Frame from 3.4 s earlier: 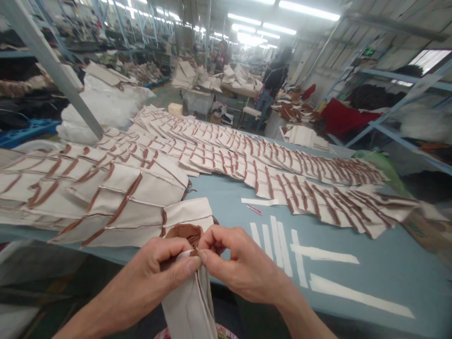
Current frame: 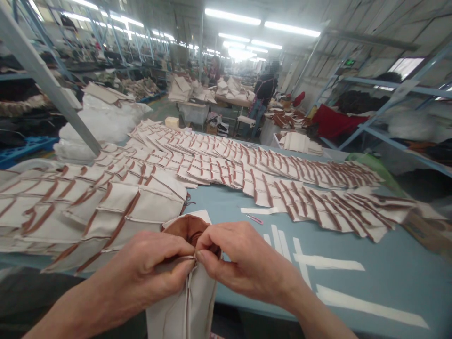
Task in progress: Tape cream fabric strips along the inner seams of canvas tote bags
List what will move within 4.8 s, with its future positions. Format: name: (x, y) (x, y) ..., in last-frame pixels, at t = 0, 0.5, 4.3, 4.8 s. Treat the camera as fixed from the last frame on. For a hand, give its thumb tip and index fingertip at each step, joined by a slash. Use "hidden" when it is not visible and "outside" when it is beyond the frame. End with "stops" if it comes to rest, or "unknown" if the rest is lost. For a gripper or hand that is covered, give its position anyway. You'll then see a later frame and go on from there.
cream canvas tote bag with brown lining: (185, 284) (188, 281) (173, 267) (187, 266)
left hand: (181, 258)/(180, 276) (180, 249)/(179, 263) unknown
right hand: (203, 255)/(202, 263) (195, 239)/(196, 245) (172, 271)/(195, 285) (186, 251)/(201, 262)

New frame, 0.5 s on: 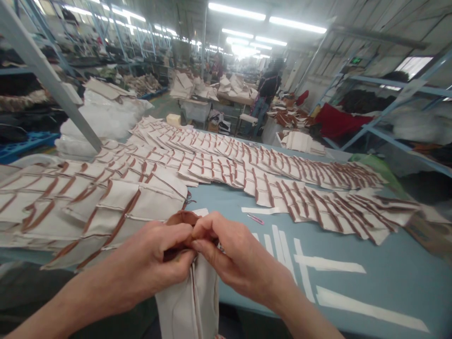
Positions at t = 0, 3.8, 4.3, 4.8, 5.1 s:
cream canvas tote bag with brown lining: (188, 284) (172, 272) (187, 269) (186, 299) (195, 316)
right hand: (196, 241)/(196, 247) (171, 278)/(195, 290) (186, 253)/(201, 265) (187, 274)/(206, 284) (189, 299)/(216, 299)

